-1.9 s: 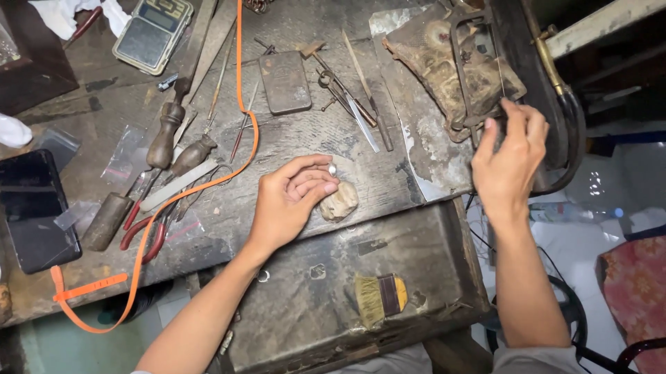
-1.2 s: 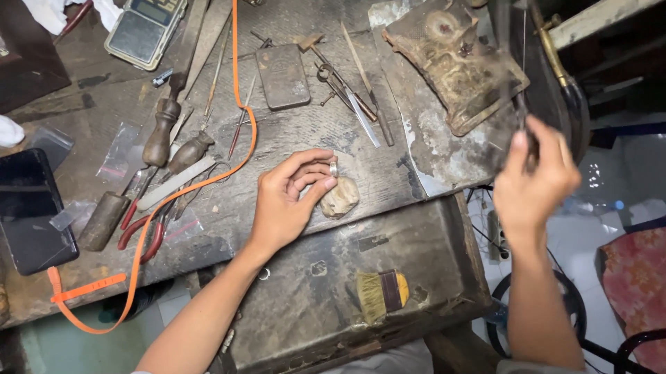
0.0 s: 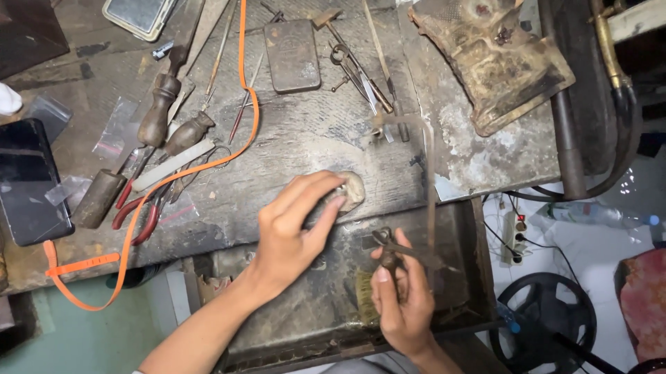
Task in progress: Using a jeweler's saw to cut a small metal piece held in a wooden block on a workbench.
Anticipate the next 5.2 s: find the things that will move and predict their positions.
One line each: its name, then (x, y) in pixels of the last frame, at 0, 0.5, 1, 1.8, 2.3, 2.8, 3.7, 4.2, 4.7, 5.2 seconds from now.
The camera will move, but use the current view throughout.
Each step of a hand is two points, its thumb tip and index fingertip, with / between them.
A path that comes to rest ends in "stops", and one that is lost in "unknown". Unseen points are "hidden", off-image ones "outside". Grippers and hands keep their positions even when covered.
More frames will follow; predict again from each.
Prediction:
jeweler's saw: (411, 203) (391, 210) (377, 213) (342, 203) (342, 203) (340, 204) (339, 203) (339, 204) (325, 207) (325, 208)
small silver metal piece: (341, 191) (330, 202) (323, 199) stops
left hand: (345, 198)/(343, 181) (326, 208)/(333, 202) (327, 205)/(319, 195) (319, 206)/(319, 209) (318, 205)/(320, 200) (316, 206)/(316, 207) (312, 208)/(318, 205) (314, 208)/(319, 201) (311, 207)/(316, 210) (311, 206)/(316, 210)
right hand: (381, 272)/(395, 235) (373, 277)/(383, 242) (368, 279)/(373, 245) (341, 263)/(343, 243) stops

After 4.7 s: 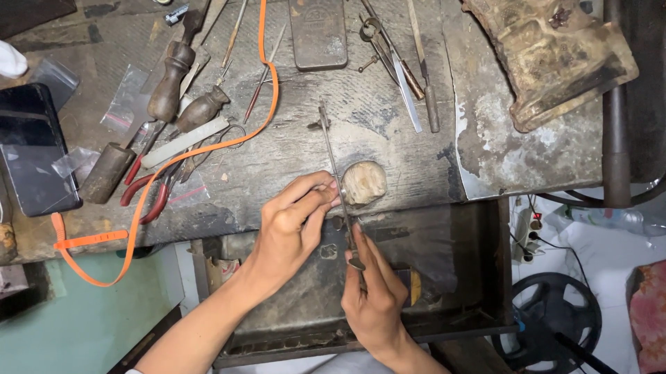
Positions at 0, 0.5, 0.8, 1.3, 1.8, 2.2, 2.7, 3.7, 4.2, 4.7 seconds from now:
jeweler's saw: (342, 197) (342, 198) (346, 211) (360, 203) (362, 186) (365, 186) (363, 207) (356, 188) (356, 205) (338, 204)
right hand: (353, 258)/(357, 235) (353, 257)/(358, 236) (352, 272)/(360, 248) (357, 265)/(360, 245) (355, 255)/(358, 233) (356, 253)/(358, 230) (358, 271)/(360, 250) (354, 253)/(357, 236) (355, 268)/(358, 250) (361, 270)/(360, 245)

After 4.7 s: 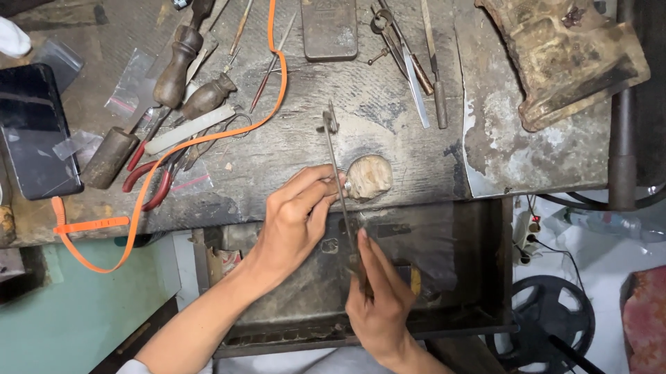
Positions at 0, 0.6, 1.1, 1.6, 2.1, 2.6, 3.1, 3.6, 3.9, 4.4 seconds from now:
jeweler's saw: (342, 197) (347, 208) (356, 210) (357, 195) (363, 190) (359, 182) (364, 193) (362, 189) stops
right hand: (363, 265)/(363, 239) (362, 273)/(364, 249) (358, 273)/(366, 255) (359, 259)/(358, 242) (362, 258)/(364, 237) (358, 249)/(359, 229) (359, 260)/(361, 236) (358, 254)/(360, 232) (357, 255)/(358, 234) (364, 253)/(365, 234)

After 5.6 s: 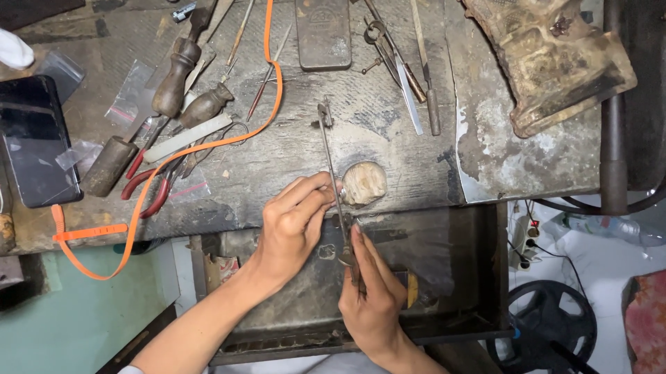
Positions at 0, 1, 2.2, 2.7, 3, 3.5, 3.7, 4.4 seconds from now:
jeweler's saw: (336, 194) (333, 205) (329, 203) (347, 238) (327, 204) (325, 212) (329, 227) (332, 223)
left hand: (331, 195)/(330, 203) (335, 196)/(331, 200) (336, 197)/(338, 188) (333, 195)/(335, 193) (338, 200)/(339, 185) (338, 199)/(338, 188) (336, 197)/(337, 190) (337, 199)/(340, 185)
right hand: (356, 259)/(356, 235) (354, 265)/(359, 245) (349, 263)/(353, 242) (368, 299)/(370, 276) (351, 260)/(356, 241) (351, 269)/(356, 250) (355, 282)/(359, 265) (354, 280)/(359, 259)

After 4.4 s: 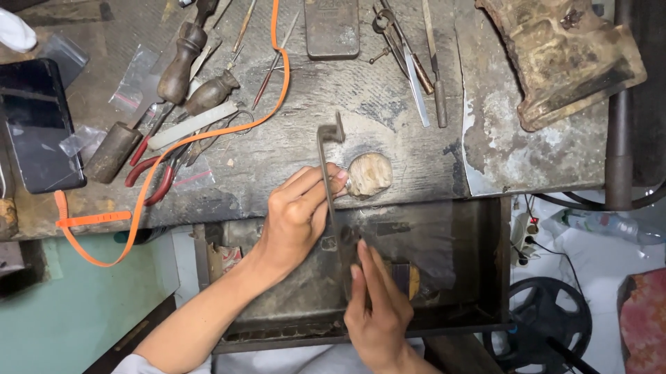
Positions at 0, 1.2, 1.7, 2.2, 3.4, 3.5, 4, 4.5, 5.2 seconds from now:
jeweler's saw: (336, 213) (356, 217) (362, 223) (362, 182) (338, 212) (343, 209) (332, 188) (339, 207) (358, 187)
left hand: (342, 188)/(345, 174) (342, 184)/(340, 183) (344, 184)/(340, 183) (338, 185)/(342, 180) (344, 187)/(345, 176) (342, 187)/(342, 186) (344, 188)/(345, 176) (342, 185)/(337, 187) (341, 185)/(341, 183)
right hand: (357, 270)/(362, 249) (362, 283)/(371, 258) (363, 287)/(371, 268) (363, 250)/(361, 227) (359, 270)/(363, 252) (365, 269)/(369, 252) (356, 246)/(356, 228) (358, 268)/(361, 248) (359, 253)/(356, 231)

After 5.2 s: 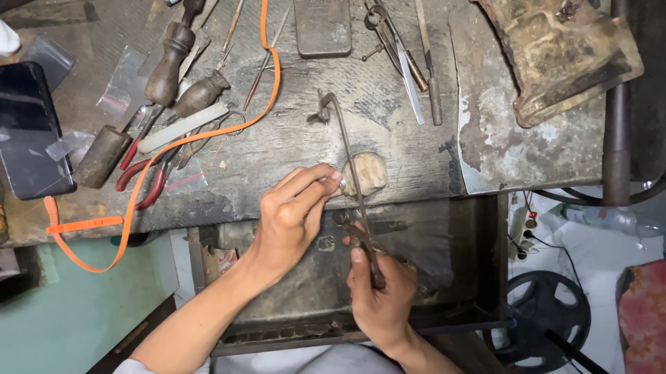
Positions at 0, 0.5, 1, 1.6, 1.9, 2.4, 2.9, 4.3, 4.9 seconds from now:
jeweler's saw: (354, 187) (355, 178) (357, 202) (331, 193) (331, 186) (351, 209) (342, 193) (328, 211) (329, 203)
right hand: (356, 254)/(352, 232) (358, 246)/(354, 226) (358, 269)/(364, 244) (357, 253)/(357, 234) (355, 250)/(357, 230) (357, 275)/(364, 254) (362, 256)/(360, 232) (358, 265)/(359, 248) (354, 266)/(357, 245)

